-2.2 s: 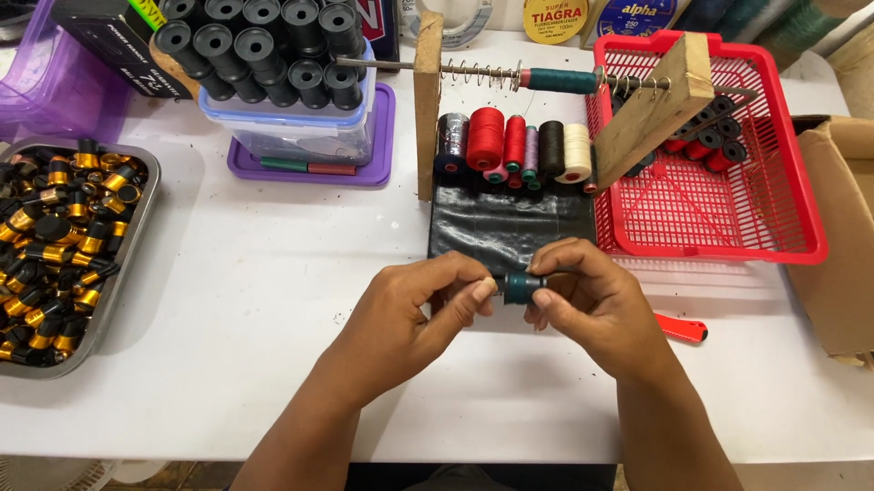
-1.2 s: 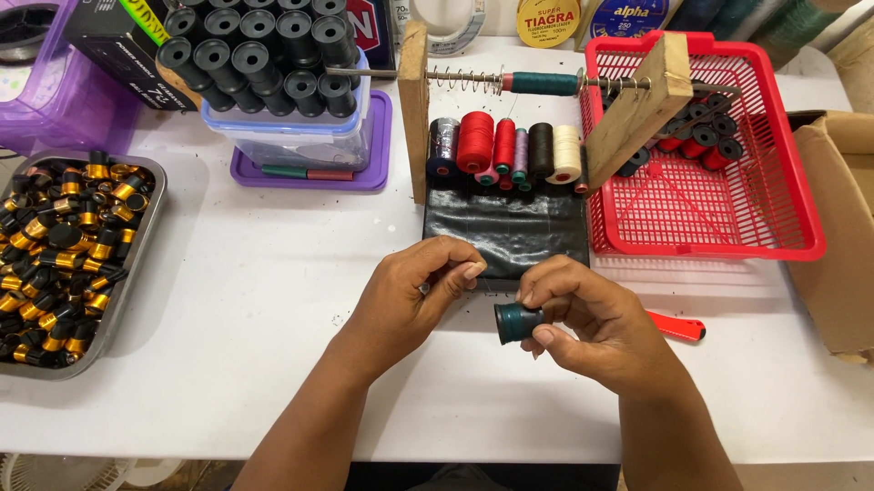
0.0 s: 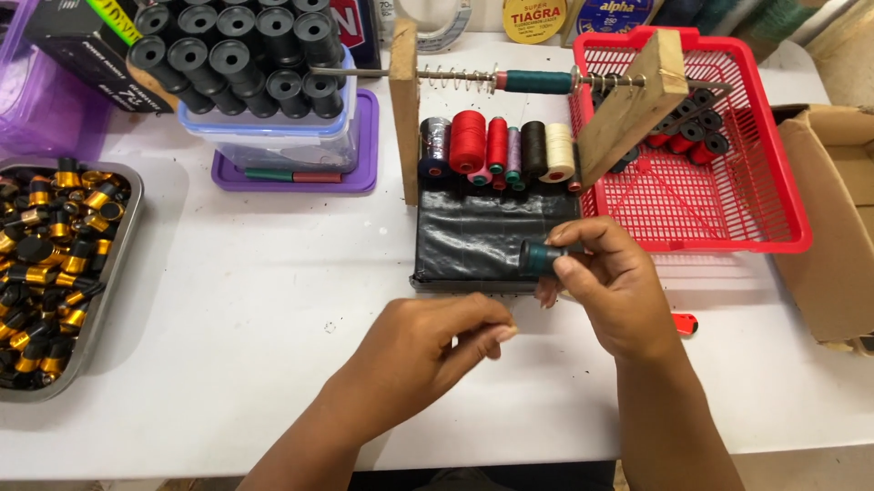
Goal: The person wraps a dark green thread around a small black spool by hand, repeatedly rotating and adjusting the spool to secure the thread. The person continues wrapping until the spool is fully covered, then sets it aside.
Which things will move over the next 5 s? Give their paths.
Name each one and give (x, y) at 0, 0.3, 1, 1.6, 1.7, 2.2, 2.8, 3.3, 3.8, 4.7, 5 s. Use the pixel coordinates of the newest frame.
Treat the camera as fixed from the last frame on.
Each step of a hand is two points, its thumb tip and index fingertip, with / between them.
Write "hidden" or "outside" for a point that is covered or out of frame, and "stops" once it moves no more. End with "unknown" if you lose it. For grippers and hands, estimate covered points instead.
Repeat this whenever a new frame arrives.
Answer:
small black spool wrapped in dark green thread: (541, 258) (503, 293) (507, 315) (557, 294) (572, 273) (533, 263) (500, 300) (507, 304) (542, 297) (510, 288) (500, 307)
left hand: (507, 334)/(504, 337) (474, 289)/(477, 292) (470, 264)/(478, 264) (483, 273)/(491, 275) (492, 285)/(500, 283) (502, 321)/(497, 322) (471, 267)/(475, 266) (471, 264)/(475, 263) (490, 294)/(498, 257) (485, 302)/(482, 307) (471, 271)/(478, 275)
right hand: (560, 263)/(561, 245) (519, 300)/(519, 281) (525, 328)/(519, 303) (585, 301)/(574, 272) (605, 275)/(593, 251) (549, 266)/(548, 249) (516, 307)/(512, 284) (525, 314)/(520, 290) (568, 302)/(557, 273) (524, 292)/(524, 274) (515, 315)/(511, 292)

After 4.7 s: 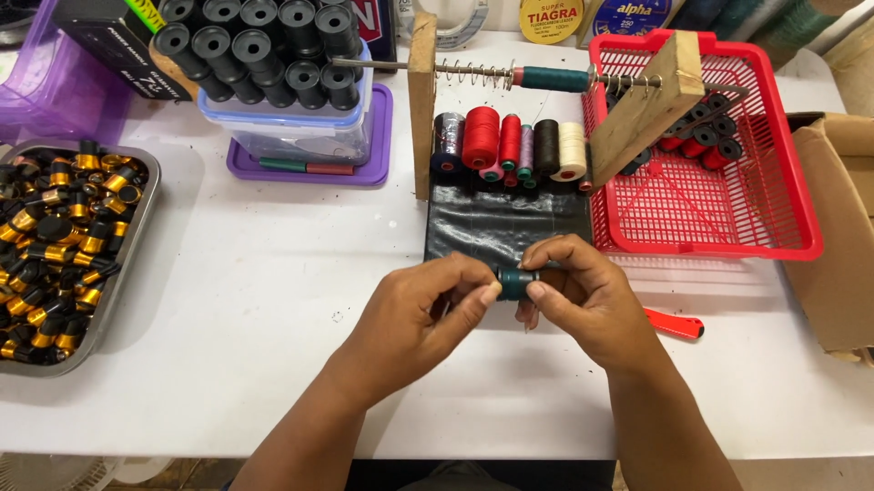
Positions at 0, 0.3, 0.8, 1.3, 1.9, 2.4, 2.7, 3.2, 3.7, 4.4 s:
small black spool wrapped in dark green thread: (516, 284) (506, 303) (518, 302) (539, 270) (534, 276) (536, 287) (542, 286) (541, 292) (542, 301) (544, 285)
left hand: (492, 295)/(489, 301) (479, 265)/(485, 269) (485, 266)/(491, 272) (510, 295)/(525, 245) (511, 283)/(525, 260) (516, 283)/(532, 266) (515, 285)/(531, 270) (515, 292)/(526, 280) stops
right hand: (530, 289)/(531, 270) (520, 311)/(518, 288) (535, 313)/(533, 288) (559, 274)/(554, 253) (511, 299)/(529, 247) (515, 298)/(525, 263) (522, 301)/(530, 262) (523, 306)/(529, 267) (523, 313)/(535, 284) (529, 300)/(532, 268)

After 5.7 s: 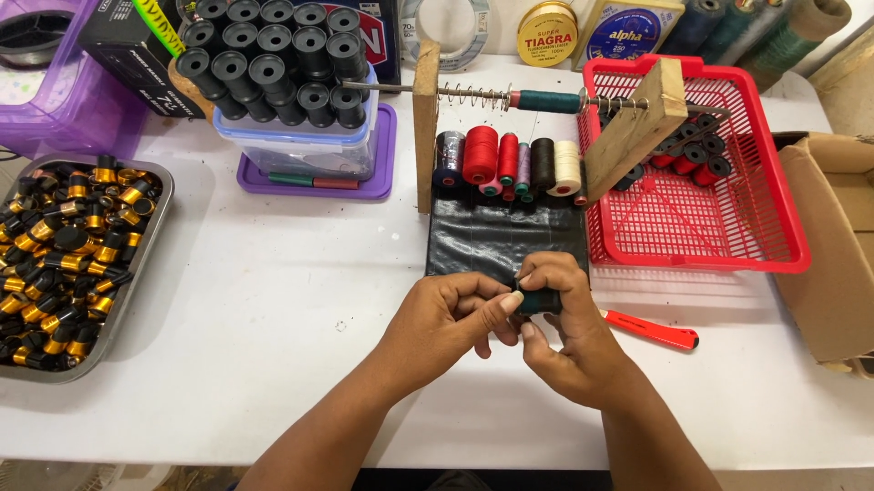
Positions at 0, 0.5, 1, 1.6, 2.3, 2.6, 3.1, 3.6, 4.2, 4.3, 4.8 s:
small black spool wrapped in dark green thread: (538, 300) (532, 287) (521, 294) (522, 293) (516, 298) (516, 295) (516, 297) (509, 295) (495, 293) stops
left hand: (516, 299)/(521, 314) (502, 304)/(502, 324) (499, 284)/(501, 291) (498, 279)/(503, 287) (487, 267)/(493, 277) (489, 271)/(497, 280) (488, 271)/(496, 278) (470, 253)/(479, 263) (456, 262)/(456, 267) (460, 271)/(459, 275) (454, 264)/(455, 268)
right hand: (531, 327)/(527, 286) (528, 305)/(526, 269) (514, 309)/(505, 279) (522, 302)/(508, 283) (507, 316)/(502, 285) (513, 310)/(504, 286) (515, 307)/(498, 291) (503, 322)/(488, 266) (492, 315)/(486, 277) (492, 314)/(484, 270) (489, 317)/(481, 283)

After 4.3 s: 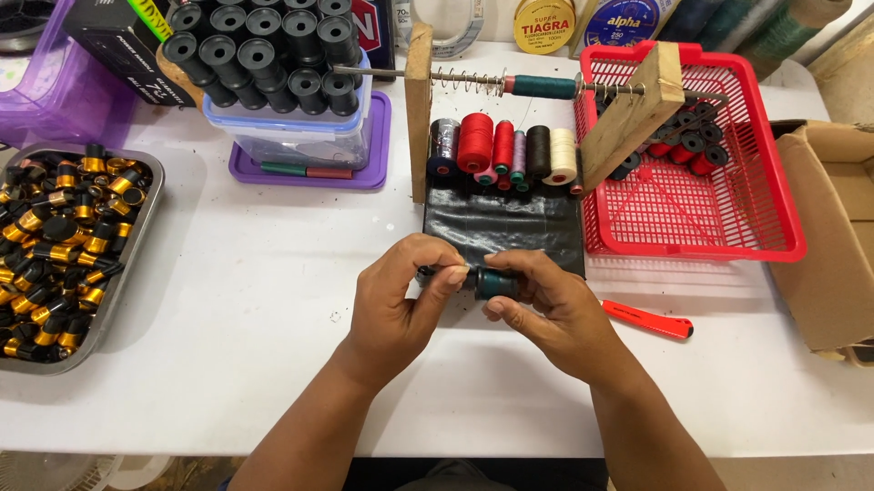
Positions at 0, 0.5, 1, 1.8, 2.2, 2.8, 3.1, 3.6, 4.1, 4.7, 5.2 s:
small black spool wrapped in dark green thread: (497, 284) (495, 290) (487, 302) (546, 272) (573, 232) (507, 270) (497, 285) (546, 301) (573, 232) (502, 279) (502, 273)
left hand: (461, 264)/(459, 268) (455, 257)/(456, 261) (450, 239)/(451, 244) (477, 256)/(476, 261) (512, 303)/(512, 301) (473, 264)/(475, 264) (460, 247)/(462, 247) (473, 264)/(480, 235) (511, 325)/(515, 320) (474, 263)/(481, 264) (467, 262)/(471, 262)
right hand: (493, 307)/(485, 263) (490, 310)/(482, 276) (485, 323)/(484, 292) (566, 288)/(556, 254) (595, 241)/(584, 224) (523, 281)/(518, 255) (510, 308)/(503, 273) (564, 321)/(559, 283) (589, 244)/(590, 224) (520, 289)/(514, 264) (515, 292)/(515, 262)

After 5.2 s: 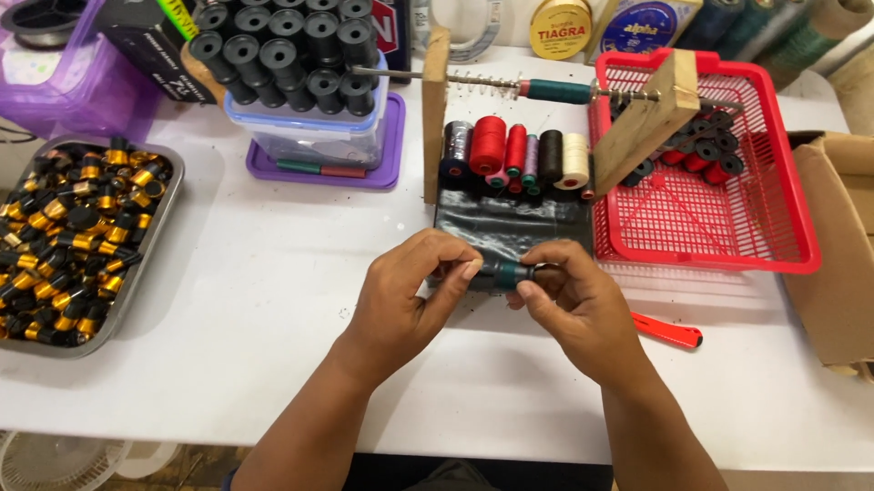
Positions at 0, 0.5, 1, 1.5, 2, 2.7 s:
small black spool wrapped in dark green thread: (511, 274) (541, 259) (541, 260) (553, 248) (566, 239) (506, 294)
left hand: (477, 261)/(481, 261) (499, 296)/(516, 263) (502, 305)/(518, 263) (497, 321)/(481, 328) (485, 324)/(469, 336) (475, 260)/(473, 257)
right hand: (523, 294)/(524, 264) (543, 275)/(542, 248) (547, 275)/(537, 245) (555, 267)/(555, 230) (574, 250)/(576, 232) (514, 312)/(510, 281)

